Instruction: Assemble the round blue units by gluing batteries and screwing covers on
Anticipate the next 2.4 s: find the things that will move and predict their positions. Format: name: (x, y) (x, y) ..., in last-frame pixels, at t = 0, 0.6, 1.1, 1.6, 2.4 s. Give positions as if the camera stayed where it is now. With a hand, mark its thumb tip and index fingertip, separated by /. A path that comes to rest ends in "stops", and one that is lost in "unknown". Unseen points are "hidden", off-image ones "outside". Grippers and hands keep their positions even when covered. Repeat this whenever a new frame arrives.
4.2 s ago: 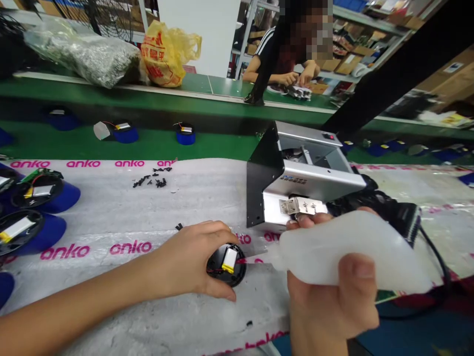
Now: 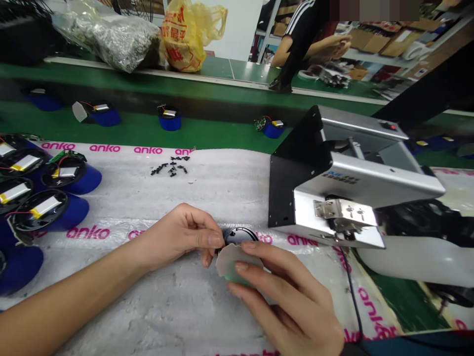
round white-and-green circuit board: (237, 267) (238, 257) (252, 259) (262, 265) (238, 245)
left hand: (231, 243)/(220, 251) (234, 240)/(231, 245) (243, 295)/(250, 218) (240, 249)/(249, 226) (234, 253)/(246, 221)
right hand: (241, 284)/(236, 270) (247, 272)/(237, 258) (253, 266)/(247, 235) (259, 271)/(259, 244) (246, 257)/(235, 245)

